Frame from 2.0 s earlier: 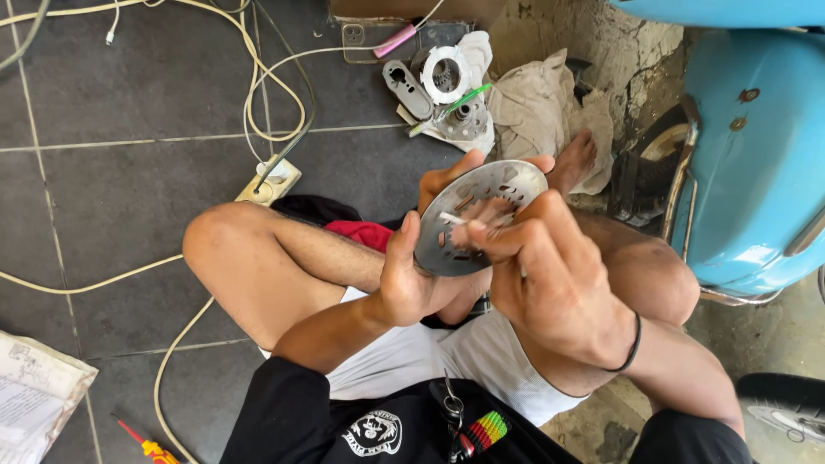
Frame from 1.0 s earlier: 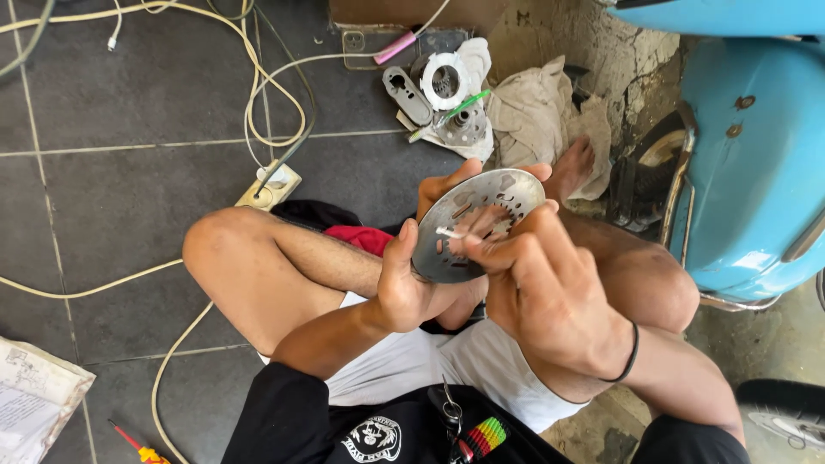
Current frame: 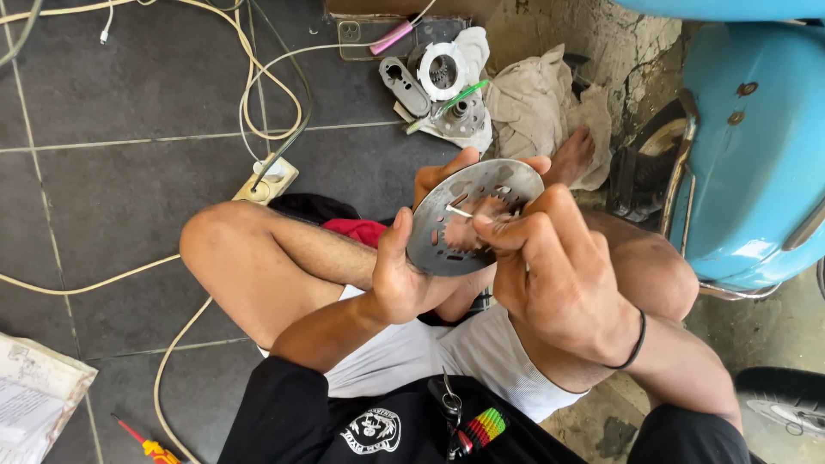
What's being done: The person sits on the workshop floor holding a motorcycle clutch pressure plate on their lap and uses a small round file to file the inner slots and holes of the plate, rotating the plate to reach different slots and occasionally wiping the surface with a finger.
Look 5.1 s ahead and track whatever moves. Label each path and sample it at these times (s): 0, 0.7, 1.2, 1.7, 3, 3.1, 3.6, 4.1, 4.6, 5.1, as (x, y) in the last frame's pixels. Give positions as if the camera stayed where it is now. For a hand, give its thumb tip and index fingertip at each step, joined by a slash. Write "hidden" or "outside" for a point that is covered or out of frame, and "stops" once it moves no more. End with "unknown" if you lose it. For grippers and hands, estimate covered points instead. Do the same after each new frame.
round slotted metal clutch plate: (473, 217) (470, 222) (474, 223) (477, 216) (482, 230) (484, 232) (484, 238) (483, 243) stops
small thin round file: (465, 214) (461, 222) (469, 218) (474, 210) (535, 274) (546, 272) (552, 288) (547, 293) (539, 296) (537, 299)
left hand: (413, 214)/(466, 160) (413, 219)/(466, 164) (414, 214)/(468, 162) (417, 212)/(474, 159) (433, 218)/(523, 161) (437, 220)/(527, 162) (437, 217)/(528, 171) (436, 226)/(528, 174) stops
right hand: (501, 232)/(489, 226) (501, 232)/(489, 228) (501, 225)/(498, 228) (506, 224)/(500, 223) (505, 257)/(528, 242) (500, 254)/(514, 241) (505, 264)/(542, 279) (503, 265)/(541, 278) (497, 265)/(533, 278) (490, 269)/(528, 284)

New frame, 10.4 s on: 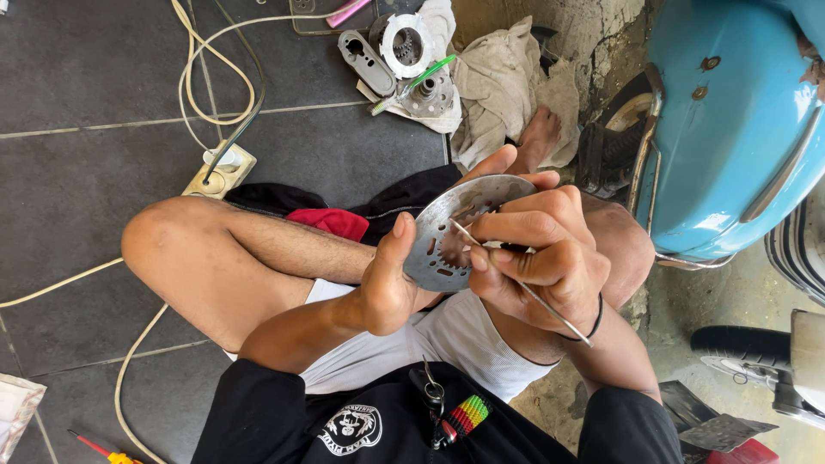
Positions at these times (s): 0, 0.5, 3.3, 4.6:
round slotted metal clutch plate: (465, 233) (467, 233) (469, 228) (471, 192)
small thin round file: (521, 282) (522, 282) (523, 281) (476, 182)
left hand: (415, 215)/(513, 153) (415, 216)/(515, 156) (420, 213)/(514, 152) (414, 194)/(495, 103)
right hand: (471, 242)/(518, 266) (471, 243)/(517, 266) (472, 239)/(515, 261) (500, 191)/(495, 174)

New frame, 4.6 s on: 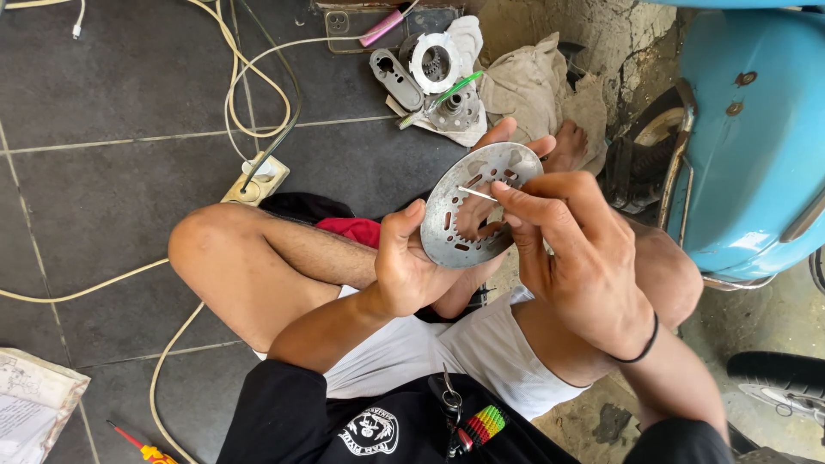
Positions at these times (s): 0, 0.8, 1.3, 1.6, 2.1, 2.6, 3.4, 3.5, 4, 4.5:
round slotted metal clutch plate: (481, 205) (506, 201) (520, 202) (508, 200) (517, 182) (541, 167) (523, 161) (519, 162) (515, 167) (508, 161)
small thin round file: (486, 196) (505, 189) (511, 194) (491, 201) (493, 191) (550, 166) (517, 156) (506, 162) (512, 154) (519, 137)
left hand: (427, 205)/(505, 124) (440, 204)/(529, 156) (440, 200)/(526, 189) (429, 198)/(522, 177) (431, 182)/(563, 91) (458, 186)/(592, 65) (439, 152)/(558, 119) (439, 156)/(565, 93) (442, 166)/(561, 77) (428, 160)/(528, 111)
right hand: (509, 205)/(503, 188) (525, 217)/(520, 202) (530, 223)/(527, 202) (522, 230)/(509, 204) (529, 226)/(526, 195) (594, 177)/(616, 191) (536, 185)/(555, 184) (529, 190)/(546, 187) (532, 186)/(554, 190) (528, 176)/(553, 183)

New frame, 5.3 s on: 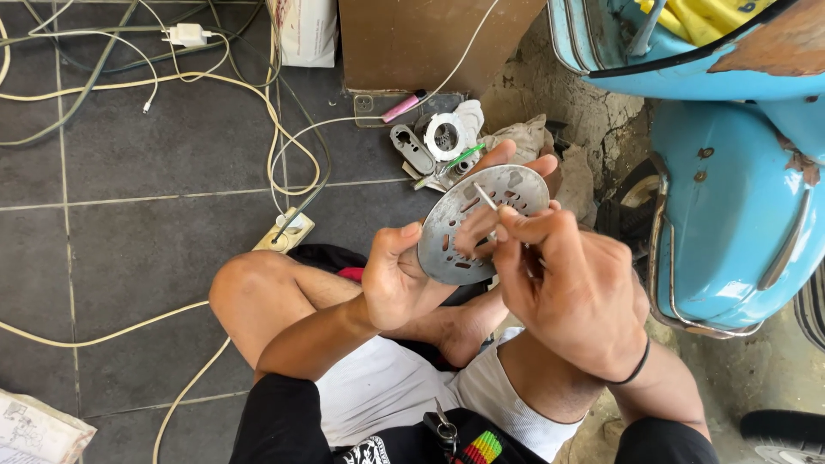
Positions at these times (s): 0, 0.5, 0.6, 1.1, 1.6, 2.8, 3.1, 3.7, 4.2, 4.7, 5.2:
small thin round file: (490, 202) (487, 205) (469, 222) (472, 218) (465, 224) (463, 227) (456, 232) (471, 218) (462, 230) (450, 238) (459, 230)
left hand: (416, 227)/(503, 163) (423, 230)/(509, 145) (423, 230)/(510, 147) (423, 234)/(510, 152) (415, 231)/(479, 217) (413, 230)/(474, 247) (416, 230)/(497, 180) (410, 221)/(485, 219) (409, 224)/(482, 207) (416, 229)/(500, 147) (411, 229)/(479, 245)
right hand: (505, 232)/(518, 232) (501, 231)/(514, 239) (494, 240)/(500, 243) (495, 241)/(505, 242) (485, 242)/(498, 248) (487, 241)/(501, 250) (484, 240)/(500, 259) (493, 229)/(509, 241) (488, 239)/(505, 252) (481, 248)/(492, 252) (480, 242)/(493, 253)

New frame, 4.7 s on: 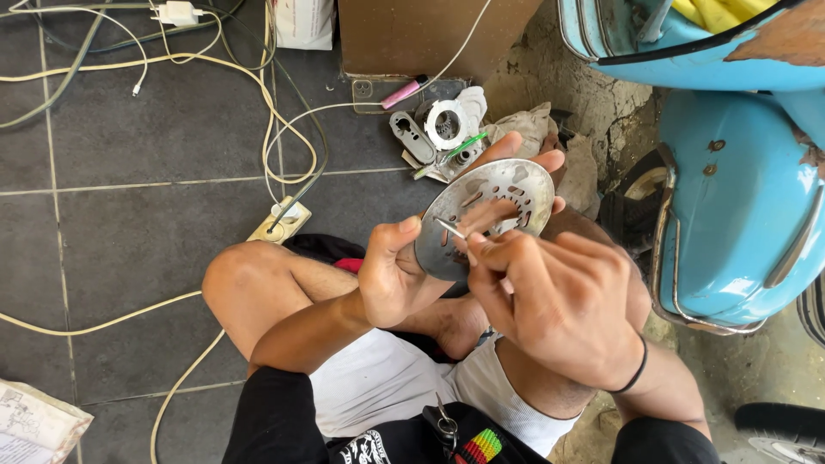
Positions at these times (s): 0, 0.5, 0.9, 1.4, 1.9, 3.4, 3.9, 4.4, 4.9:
round slotted metal clutch plate: (485, 219) (486, 220) (485, 218) (485, 219) (487, 222) (485, 219) (479, 214) (482, 210) (479, 202)
small thin round file: (456, 232) (466, 224) (477, 207) (460, 224) (462, 224) (482, 206) (487, 198) (477, 201) (474, 201)
left hand: (422, 223)/(512, 136) (415, 221)/(487, 240) (416, 220)/(489, 217) (421, 226)/(503, 168) (421, 223)/(493, 211) (421, 223)/(508, 165) (415, 210)/(505, 129) (424, 221)/(492, 127) (420, 198)/(491, 125)
right hand: (488, 243)/(500, 247) (487, 237)/(502, 248) (496, 222)/(515, 241) (484, 237)/(501, 249) (488, 230)/(506, 251) (493, 228)/(514, 248) (501, 217)/(521, 238) (494, 214)/(515, 231) (495, 214)/(515, 224)

